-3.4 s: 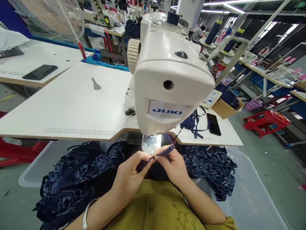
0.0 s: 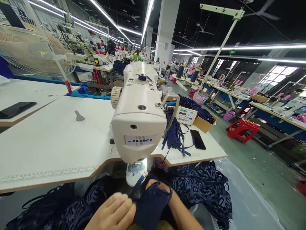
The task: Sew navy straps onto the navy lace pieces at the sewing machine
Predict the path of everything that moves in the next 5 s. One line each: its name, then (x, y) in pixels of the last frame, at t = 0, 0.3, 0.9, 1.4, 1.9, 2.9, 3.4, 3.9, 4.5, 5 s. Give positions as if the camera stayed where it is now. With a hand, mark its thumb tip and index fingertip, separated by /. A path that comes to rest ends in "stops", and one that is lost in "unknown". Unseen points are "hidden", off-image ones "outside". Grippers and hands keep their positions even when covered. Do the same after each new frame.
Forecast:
navy lace garment piece: (152, 206) (158, 205) (145, 193) (145, 195) (136, 192) (145, 182) (145, 181) (144, 182) (147, 180) (145, 185)
left hand: (126, 212)/(137, 208) (122, 219)/(133, 201) (142, 203)/(141, 207) (147, 203)/(143, 189) (129, 181)/(133, 173) (131, 180)/(141, 168) (130, 180)/(141, 168) (128, 180)/(138, 169) (141, 182)/(141, 168) (134, 189)/(143, 173)
right hand: (147, 183)/(145, 180) (162, 188)/(173, 193) (148, 178)/(150, 186) (146, 183)/(145, 188) (143, 178)/(137, 175) (148, 159)/(147, 159) (148, 159)/(147, 160) (146, 159)/(147, 161) (148, 158)/(149, 160) (147, 160)/(148, 161)

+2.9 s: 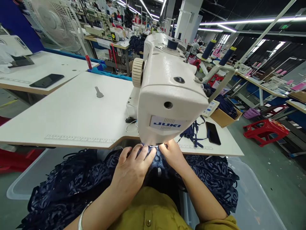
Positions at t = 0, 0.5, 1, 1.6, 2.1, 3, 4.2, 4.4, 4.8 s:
navy lace garment piece: (158, 163) (158, 163) (157, 163) (160, 162) (158, 166) (158, 166) (157, 164) (173, 196) (156, 177)
left hand: (145, 159)/(155, 150) (144, 159)/(155, 150) (143, 158)/(152, 150) (155, 163)/(155, 150) (147, 168)/(157, 155) (149, 165)/(156, 152) (175, 195)/(177, 168) (169, 184)/(168, 192) (154, 162)/(153, 159)
right hand: (162, 143)/(161, 143) (162, 143)/(161, 144) (160, 143)/(160, 144) (162, 142)/(163, 144) (160, 144)/(162, 145) (162, 144)/(162, 145) (174, 180)/(172, 181) (175, 173)/(172, 170) (179, 118)/(179, 118)

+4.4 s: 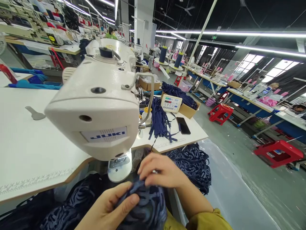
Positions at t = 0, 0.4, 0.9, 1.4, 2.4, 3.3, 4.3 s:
navy lace garment piece: (143, 204) (126, 193) (129, 188) (117, 184) (120, 184) (126, 186) (129, 184)
navy strap with slider: hidden (156, 120) (156, 132) (138, 151) (136, 151) hidden hidden
left hand: (138, 195)/(141, 202) (121, 178)/(123, 174) (128, 177)/(126, 166) (117, 185)/(123, 173) (121, 181)/(129, 171) (125, 175)/(128, 166) (127, 174)/(126, 164)
right hand: (143, 180)/(141, 178) (150, 121)/(151, 121) (154, 136)/(155, 139) (132, 157)/(133, 154) (128, 160)/(130, 159) unknown

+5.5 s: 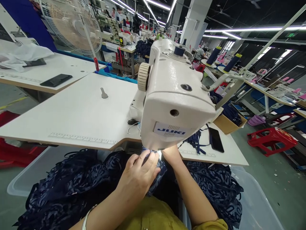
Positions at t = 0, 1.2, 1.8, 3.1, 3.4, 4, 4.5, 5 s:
navy lace garment piece: (159, 172) (159, 172) (150, 186) (160, 168) (165, 163) (167, 166) (135, 162) (146, 156)
left hand: (158, 166)/(161, 157) (157, 167)/(162, 157) (149, 178)/(141, 190) (155, 167)/(159, 156) (159, 171)/(157, 156) (161, 176)/(161, 158) (142, 171)/(152, 161) (143, 170)/(157, 162)
right hand: (158, 142)/(156, 139) (165, 151)/(163, 155) (157, 162)/(153, 162) (167, 154)/(166, 155) (178, 159)/(179, 159) (184, 162)/(189, 167) (163, 156)/(165, 155) (164, 156)/(160, 150)

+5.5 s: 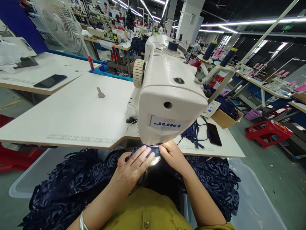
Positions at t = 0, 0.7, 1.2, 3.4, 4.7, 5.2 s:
navy lace garment piece: (146, 153) (144, 153) (143, 153) (192, 172) (154, 184) (161, 177)
left hand: (143, 165)/(155, 155) (143, 165)/(155, 154) (144, 164)/(155, 154) (63, 162)/(67, 165) (148, 177)/(148, 178) (155, 177)/(155, 167)
right hand: (161, 146)/(158, 152) (161, 145)/(159, 153) (160, 146)/(159, 153) (220, 148)/(223, 148) (157, 174)/(149, 166) (168, 161)/(165, 165)

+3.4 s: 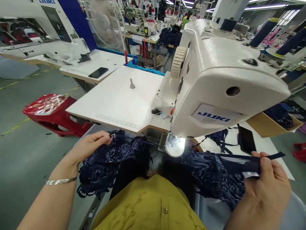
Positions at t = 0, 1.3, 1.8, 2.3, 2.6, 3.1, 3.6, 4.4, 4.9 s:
navy lace garment piece: (215, 174) (177, 172) (185, 168) (176, 175) (172, 169) (174, 169) (166, 158) (176, 158) (176, 146)
navy strap with slider: (115, 136) hidden hidden hidden hidden (176, 163) (187, 163) (184, 141) (181, 140)
left hand: (106, 135)/(108, 137) (172, 165)/(171, 166) (178, 167)/(178, 157) (175, 167)/(170, 172) (168, 160)/(170, 155) (176, 167)/(174, 170) (177, 172)/(177, 170) (173, 154)/(183, 146) (178, 155)/(184, 147)
right hand: (260, 157)/(265, 158) (181, 165)/(174, 155) (193, 155)/(189, 158) (179, 172)/(175, 169) (179, 161)/(176, 164) (178, 165)/(172, 165) (180, 170)/(181, 170) (181, 145)/(181, 142) (185, 136)/(183, 137)

